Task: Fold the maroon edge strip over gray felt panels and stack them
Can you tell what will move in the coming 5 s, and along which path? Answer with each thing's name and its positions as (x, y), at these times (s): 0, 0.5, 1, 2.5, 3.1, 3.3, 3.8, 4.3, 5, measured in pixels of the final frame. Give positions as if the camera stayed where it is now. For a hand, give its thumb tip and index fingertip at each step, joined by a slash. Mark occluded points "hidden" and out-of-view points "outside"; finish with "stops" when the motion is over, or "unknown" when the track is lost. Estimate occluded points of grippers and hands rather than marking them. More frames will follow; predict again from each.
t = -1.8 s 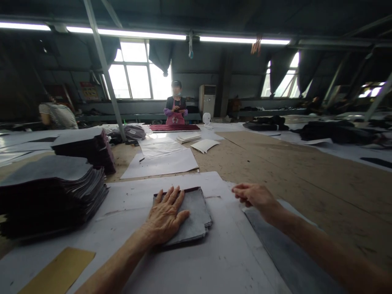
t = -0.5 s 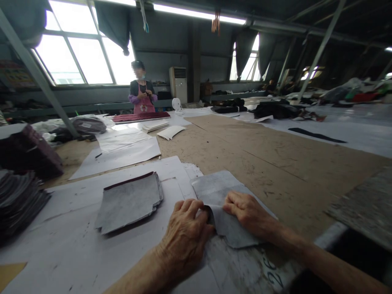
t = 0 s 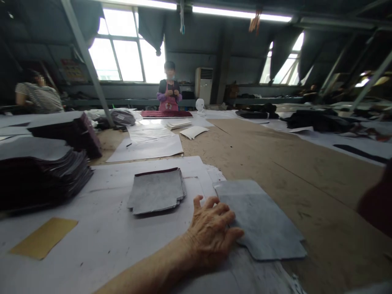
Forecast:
gray felt panel with maroon backing: (230, 240) (190, 283) outside (164, 287) (167, 284) (166, 287) outside outside outside
left hand: (243, 232)/(236, 227) (183, 216)/(184, 226) (153, 248)/(163, 241) (145, 251)/(166, 245) (144, 253)/(166, 245) (146, 252)/(167, 246) (149, 257)/(164, 254) (125, 249)/(144, 246) (121, 252)/(137, 246)

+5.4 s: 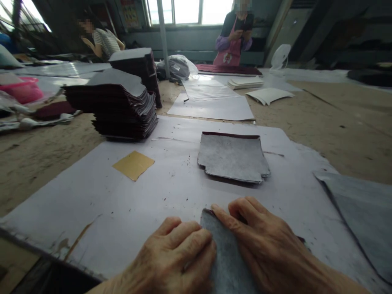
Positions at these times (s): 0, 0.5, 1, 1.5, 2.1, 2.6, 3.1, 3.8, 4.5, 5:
gray felt panel with maroon backing: (239, 265) (234, 265) (250, 282) outside (284, 271) (287, 268) outside outside (257, 165) (234, 158)
left hand: (208, 265)/(218, 251) (209, 263)/(219, 250) (209, 272)/(220, 256) (235, 237)/(245, 238) (223, 218)/(229, 216) (213, 216)/(216, 209) (208, 235)/(231, 236) (218, 253)/(239, 246) (224, 129)/(216, 138) (212, 131)/(213, 133)
right hand: (240, 231)/(212, 211) (246, 241)/(208, 211) (253, 226)/(250, 224) (275, 246)/(279, 247) (311, 245)/(312, 242) (330, 237)/(316, 238) outside unknown

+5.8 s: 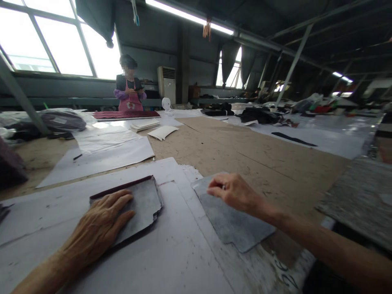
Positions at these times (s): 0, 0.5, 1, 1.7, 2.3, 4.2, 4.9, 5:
gray felt panel with maroon backing: (234, 214) (233, 203) (236, 205) (238, 201) (237, 200) outside outside outside
left hand: (132, 211)/(133, 197) (179, 233)/(183, 220) (217, 246)/(224, 238) (229, 257)/(242, 237) (237, 246)/(241, 237) (124, 284)/(131, 268) (122, 269)/(140, 266) (118, 274)/(140, 268)
right hand: (208, 191)/(209, 191) (230, 230)/(231, 222) (231, 230)/(233, 229) (252, 214)/(252, 223) (248, 221)/(243, 231) unknown

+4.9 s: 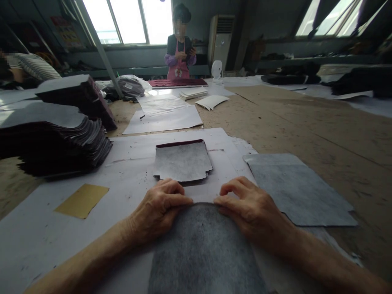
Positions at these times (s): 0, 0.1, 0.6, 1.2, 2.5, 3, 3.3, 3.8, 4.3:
gray felt panel with maroon backing: (202, 252) (202, 251) (203, 250) (207, 245) (194, 251) (190, 250) (187, 247) (182, 237) (180, 239)
left hand: (185, 201)/(197, 204) (183, 203)/(198, 206) (186, 216)/(197, 212) (186, 213)/(198, 211) (176, 206)/(191, 205) (165, 211)/(180, 211) (163, 211)/(181, 211) (155, 238)/(170, 223) (155, 243)/(169, 224)
right hand: (226, 202)/(216, 204) (228, 201)/(216, 204) (229, 215)/(214, 208) (243, 211)/(231, 209) (223, 216)/(207, 211) (222, 221)/(195, 206) (189, 214)/(181, 218) (191, 212)/(167, 205) (188, 212)/(160, 205)

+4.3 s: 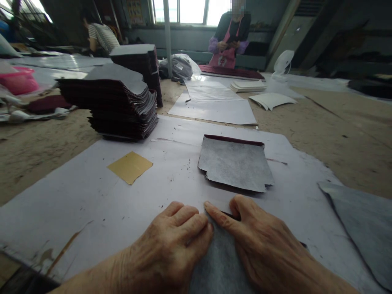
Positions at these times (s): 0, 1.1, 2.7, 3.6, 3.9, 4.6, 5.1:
gray felt panel with maroon backing: (232, 260) outside (315, 268) (237, 167) stops
gray felt panel with maroon backing: (364, 230) (364, 230) (364, 230) (364, 230) (364, 230) (374, 242) (362, 236)
left hand: (201, 249)/(216, 232) (202, 230)/(213, 230) (235, 213)/(231, 203) (224, 142)/(231, 137) (244, 168)/(247, 159) (295, 201)/(299, 189) outside
right hand: (239, 227)/(206, 204) (251, 223)/(234, 207) (391, 248)/(390, 268) (254, 138)/(256, 141) unknown

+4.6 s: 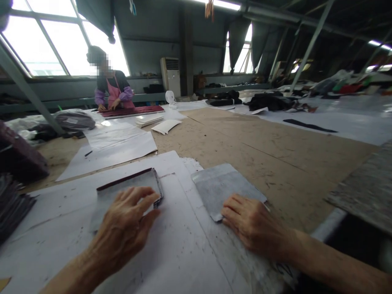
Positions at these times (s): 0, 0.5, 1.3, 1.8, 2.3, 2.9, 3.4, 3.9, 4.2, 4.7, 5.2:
gray felt panel with maroon backing: (228, 189) (225, 189) (223, 213) (221, 238) outside outside outside outside outside stops
left hand: (155, 208)/(159, 196) (213, 213)/(215, 203) (211, 205)/(209, 190) (166, 199)/(175, 214) (125, 270)/(136, 252) (125, 259)/(141, 255) (120, 277)/(141, 268) (123, 275)/(141, 264) (120, 277)/(144, 259) stops
right hand: (227, 217)/(227, 224) (237, 200)/(243, 208) unknown

